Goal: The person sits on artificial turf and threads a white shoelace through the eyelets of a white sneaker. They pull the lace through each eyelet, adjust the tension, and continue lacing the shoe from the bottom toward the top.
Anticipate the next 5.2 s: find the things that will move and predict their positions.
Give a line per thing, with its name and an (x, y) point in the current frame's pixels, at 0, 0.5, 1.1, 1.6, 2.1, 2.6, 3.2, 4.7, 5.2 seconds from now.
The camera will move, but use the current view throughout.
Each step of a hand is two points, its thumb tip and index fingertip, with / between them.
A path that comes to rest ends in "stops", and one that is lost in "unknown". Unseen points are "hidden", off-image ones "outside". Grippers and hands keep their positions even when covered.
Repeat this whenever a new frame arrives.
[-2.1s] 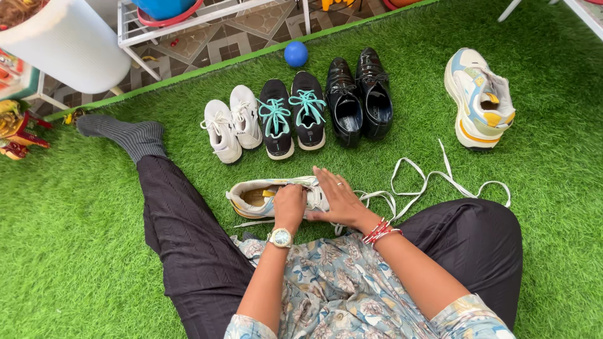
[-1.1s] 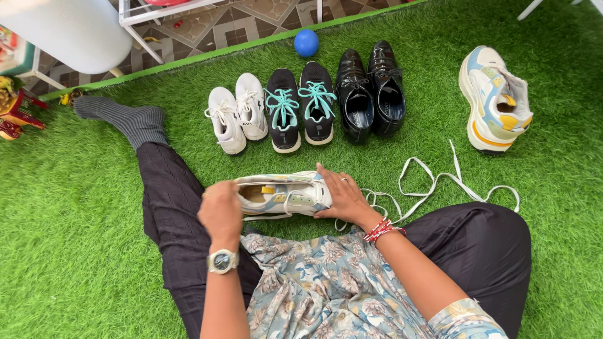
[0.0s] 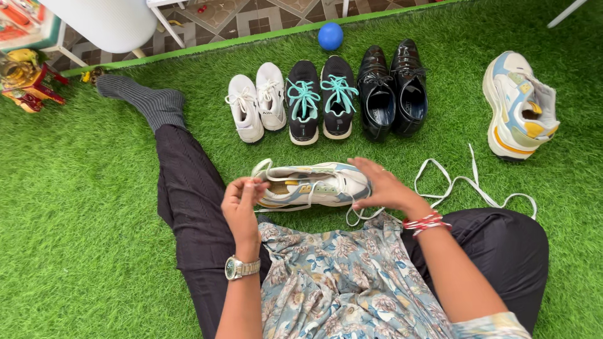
white shoelace: (297, 186) (299, 194) (309, 195) (302, 199) (312, 198) (281, 199) (256, 184) (174, 208) (203, 214)
left hand: (248, 182)/(255, 181) (284, 213)/(279, 210) (310, 203)/(312, 209) (290, 202)/(292, 210) (315, 210)/(324, 213) (235, 205)/(245, 211) (178, 170)/(187, 181) (10, 241)/(27, 243) (69, 221)/(88, 223)
right hand: (350, 209)/(349, 156) (346, 178)/(344, 167) (350, 168)/(346, 158) (346, 173)/(342, 162) (346, 170)/(342, 163) (349, 165)/(343, 165) (343, 175)/(338, 168) (344, 172)/(343, 165) (349, 170)/(358, 170)

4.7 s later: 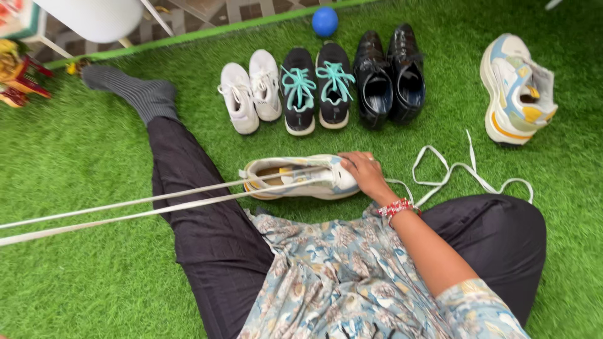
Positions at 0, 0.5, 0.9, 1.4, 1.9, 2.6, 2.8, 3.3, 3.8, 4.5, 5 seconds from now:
white sneaker with blue and yellow accents: (303, 178) (309, 176) (338, 174) (338, 173) (339, 174) (314, 178) (314, 178) (330, 173) (338, 173) (357, 170) (344, 173)
white shoelace: (170, 202) (200, 208) (223, 191) (270, 194) (270, 195) (252, 177) (254, 187) (284, 183) (275, 189) (344, 167) (311, 174)
left hand: outside/(17, 244) (60, 219)/(80, 221) (107, 190)/(118, 195) (226, 172)/(236, 177) (225, 177)/(238, 179) (193, 178)/(209, 178) (208, 174)/(218, 178) (265, 172)/(265, 175) (194, 176)/(186, 152) (362, 169)/(360, 150) (299, 169)/(297, 163)
right hand: (342, 162)/(341, 154) (347, 159)/(356, 159) (382, 160)/(391, 159) (366, 179)/(364, 172) (345, 182)/(352, 177) (282, 131)/(279, 129) (266, 138)/(260, 128) (368, 160)/(362, 154) (357, 170)/(351, 166) (375, 161)/(364, 167) (351, 173)/(342, 169)

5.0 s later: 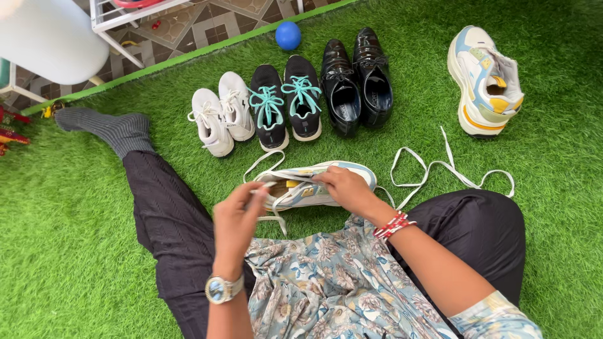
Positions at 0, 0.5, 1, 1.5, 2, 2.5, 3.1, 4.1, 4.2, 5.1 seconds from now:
white sneaker with blue and yellow accents: (316, 186) (312, 186) (314, 187) (311, 186) (312, 187) (312, 187) (309, 189) (307, 189) (308, 188) (302, 184)
white shoelace: (278, 193) (245, 209) (264, 189) (264, 187) (271, 184) (245, 189) (264, 186) (286, 173) (287, 173) (282, 172)
left hand: (264, 190)/(263, 184) (285, 190)/(304, 183) (285, 190)/(275, 193) (279, 200)/(273, 209) (283, 201)/(279, 202) (150, 188)/(159, 187) (226, 168)/(234, 170) (324, 191)/(323, 178) (325, 195)/(324, 182) (327, 192)/(325, 183)
right hand: (324, 185)/(315, 181) (323, 184)/(316, 178) (321, 184)/(314, 177) (326, 189)/(314, 180) (330, 193)/(316, 183) (326, 192)/(315, 183) (337, 170)/(328, 168) (333, 167)/(329, 164) (332, 169)/(329, 164) (324, 177)/(324, 169)

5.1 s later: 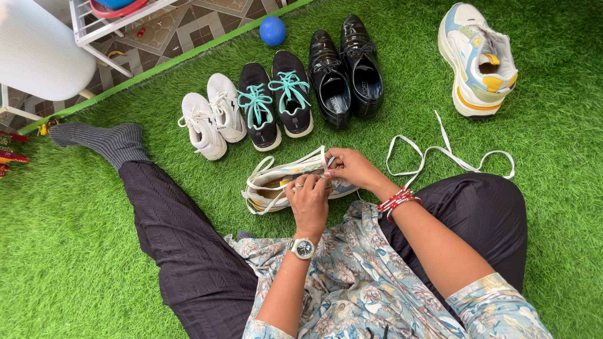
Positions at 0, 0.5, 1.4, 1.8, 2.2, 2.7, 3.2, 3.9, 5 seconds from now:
white sneaker with blue and yellow accents: (303, 184) (306, 185) (306, 186) (307, 185) (307, 184) (315, 182) stops
white shoelace: (283, 173) (285, 174) (285, 174) (285, 173) (286, 173) (292, 173) (291, 172) (291, 173) (317, 178)
left hand: (330, 189)/(326, 180) (328, 192)/(325, 181) (329, 188)/(325, 182) (330, 189)/(324, 183) (329, 189)/(322, 182) (322, 193)/(330, 181) (320, 190)/(332, 169) (319, 188)/(333, 173) (325, 188)/(330, 176)
right hand: (326, 174)/(325, 165) (326, 176)/(327, 164) (327, 180)/(332, 169) (328, 179)/(334, 171) (330, 177)/(332, 171) (334, 195)/(348, 192) (343, 191)/(349, 191) (336, 187)/(346, 192) (342, 218)/(357, 215)

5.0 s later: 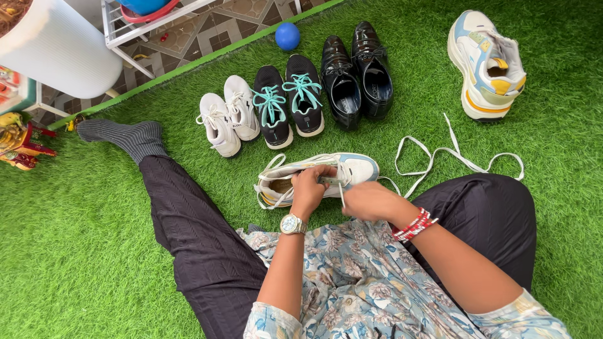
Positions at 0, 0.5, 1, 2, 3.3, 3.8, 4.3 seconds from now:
white shoelace: (320, 174) (336, 207) (336, 211) (340, 205) (343, 219) (347, 231) (359, 231)
left hand: (328, 184)/(334, 173) (328, 185)/(334, 172) (328, 185)/(334, 172) (335, 182)/(341, 172) (334, 187)/(335, 185) (338, 192)/(338, 182) (341, 191)/(339, 182)
right hand: (344, 213)/(359, 211) (337, 326)/(364, 315) (332, 195)/(350, 199) (349, 228)/(356, 227) (363, 336)/(378, 328) (338, 212)/(360, 215) (348, 204)/(363, 215)

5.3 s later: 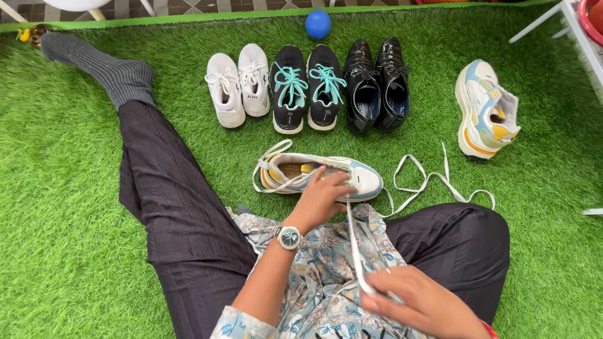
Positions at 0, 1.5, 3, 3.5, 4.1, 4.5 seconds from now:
white sneaker with blue and yellow accents: (320, 177) (322, 173) (324, 176) (327, 178) (332, 184) (333, 184)
white shoelace: (351, 226) (360, 227) (335, 200) (340, 199) (345, 203) (346, 202)
left hand: (344, 208)/(353, 191) (337, 197)/(336, 199) (340, 159)/(337, 156) (344, 154)/(337, 154) (341, 158)/(335, 159) (343, 160)/(339, 158)
right hand: (368, 302)/(379, 301) (410, 150)/(411, 153) (351, 182)/(352, 180) (350, 165)/(354, 169) (346, 167)/(353, 172) (345, 168)/(352, 173)

